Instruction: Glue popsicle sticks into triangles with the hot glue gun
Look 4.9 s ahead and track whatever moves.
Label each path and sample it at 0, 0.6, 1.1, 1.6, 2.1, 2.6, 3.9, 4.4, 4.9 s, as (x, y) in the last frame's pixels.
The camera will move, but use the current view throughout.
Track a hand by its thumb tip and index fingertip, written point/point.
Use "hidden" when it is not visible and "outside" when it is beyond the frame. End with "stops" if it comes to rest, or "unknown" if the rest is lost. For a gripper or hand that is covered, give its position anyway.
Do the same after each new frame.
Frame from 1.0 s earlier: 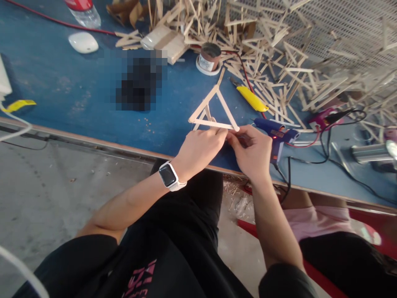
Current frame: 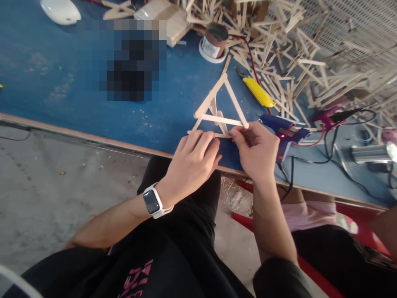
popsicle stick triangle structure: (218, 110) (219, 111) (219, 110) (219, 110) (219, 111) (218, 111) (247, 106) (219, 111) (215, 114)
left hand: (217, 154)/(218, 142) (226, 157)/(224, 134) (224, 157)/(224, 136) (217, 148)/(219, 138) (221, 148)/(226, 140) (220, 150)/(224, 140) (241, 161)/(240, 156) (222, 149)/(225, 133) (221, 150)/(223, 137)
right hand: (233, 131)/(232, 132) (233, 131)/(232, 132) (230, 132)/(230, 132) (230, 132)/(227, 134) (230, 132)/(227, 134) (229, 132)/(225, 135) (248, 131)/(243, 134) (235, 133)/(228, 134) (229, 134)/(225, 137)

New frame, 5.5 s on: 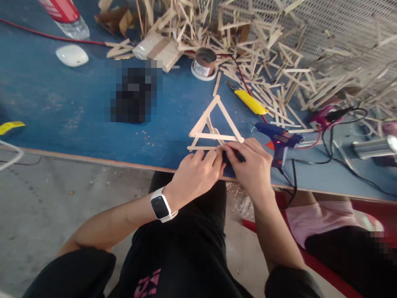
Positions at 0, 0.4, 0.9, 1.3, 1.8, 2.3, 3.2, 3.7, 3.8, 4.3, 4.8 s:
popsicle stick triangle structure: (213, 128) (213, 129) (213, 128) (214, 129) (214, 128) (214, 128) (213, 128) (213, 129) (213, 128) (213, 131) (220, 119)
left hand: (222, 163)/(221, 148) (222, 163)/(221, 148) (222, 163)/(221, 148) (222, 163)/(221, 147) (222, 163)/(221, 147) (222, 163)/(221, 148) (221, 163)/(222, 147) (221, 176)/(223, 167) (229, 186)/(230, 179) (299, 188)/(288, 190) (262, 209)/(260, 205)
right hand: (227, 146)/(223, 147) (227, 145)/(224, 146) (229, 145)/(227, 146) (228, 145)/(226, 147) (229, 146)/(226, 147) (228, 145)/(226, 147) (228, 145)/(225, 147) (229, 144)/(226, 147) (229, 144)/(226, 147) (228, 145)/(225, 149) (236, 142)/(233, 145)

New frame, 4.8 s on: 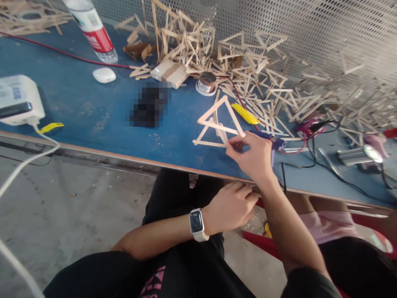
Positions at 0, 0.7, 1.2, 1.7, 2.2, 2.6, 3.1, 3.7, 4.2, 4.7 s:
popsicle stick triangle structure: (218, 125) (357, 91) (335, 122) (305, 124) (233, 111) (210, 110) (204, 119) (201, 119) stops
blue hot glue gun: (270, 142) (265, 141) (264, 139) (257, 139) (222, 144) (210, 142) (205, 148) (196, 143) (196, 141) (195, 138)
left hand: (254, 203)/(253, 200) (271, 161)/(261, 151) (268, 150)/(254, 146) (262, 149)/(253, 149) (221, 160)/(223, 145) (208, 157)/(209, 141) (197, 163)/(202, 148) (193, 153)/(194, 147) (194, 150)/(194, 149) (194, 147)/(193, 150)
right hand: (231, 143)/(229, 146) (324, 126)/(325, 124) (314, 148)/(314, 145) (293, 146)/(294, 144) (236, 125)/(238, 125) (218, 124)/(217, 125) (213, 130)/(212, 133) stops

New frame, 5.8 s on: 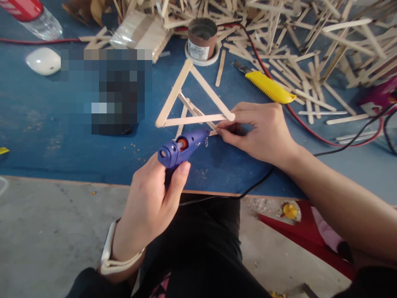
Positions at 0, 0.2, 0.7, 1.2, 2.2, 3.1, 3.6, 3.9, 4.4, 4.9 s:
blue hot glue gun: (184, 147) (184, 145) (191, 175) (209, 186) (224, 178) (232, 168) (232, 172) stops
left hand: (183, 164)/(188, 158) (185, 161)/(190, 158) (190, 186)/(193, 178) (207, 188)/(212, 181) (217, 182)/(216, 170) (233, 181)/(229, 162) (204, 172)/(228, 153) (201, 162)/(225, 149) (209, 145)/(240, 123) (209, 146)/(237, 136)
right hand: (220, 129)/(217, 133) (221, 129)/(217, 132) (220, 129)/(218, 132) (220, 129)/(217, 133) (217, 125)/(219, 129) (217, 125)/(218, 127) (216, 125)/(229, 129) (216, 126)/(234, 129) (223, 126)/(225, 129) (217, 125)/(232, 129)

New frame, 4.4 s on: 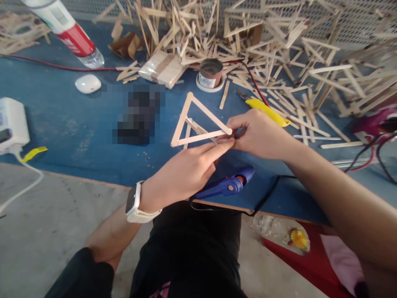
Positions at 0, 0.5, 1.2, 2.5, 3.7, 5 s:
left hand: (211, 158)/(238, 142) (211, 159)/(235, 153) (208, 161)/(241, 152) (212, 159)/(242, 149) (205, 164)/(230, 160) (200, 158)/(213, 146)
right hand: (225, 143)/(226, 146) (219, 141)/(232, 146) (212, 143)/(230, 146) (222, 143)/(229, 147) (218, 142)/(219, 146) (217, 142)/(217, 144)

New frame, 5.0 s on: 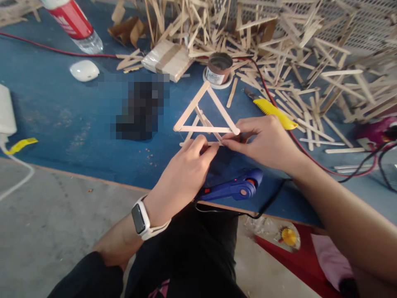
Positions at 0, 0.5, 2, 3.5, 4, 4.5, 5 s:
blue hot glue gun: (238, 187) (238, 187) (244, 186) (191, 170) (191, 167) stops
left hand: (206, 157)/(219, 145) (205, 158)/(218, 148) (234, 195)/(243, 179) (188, 176)/(191, 175) (192, 174)/(191, 181) (194, 174)/(193, 177) (193, 173)/(192, 180)

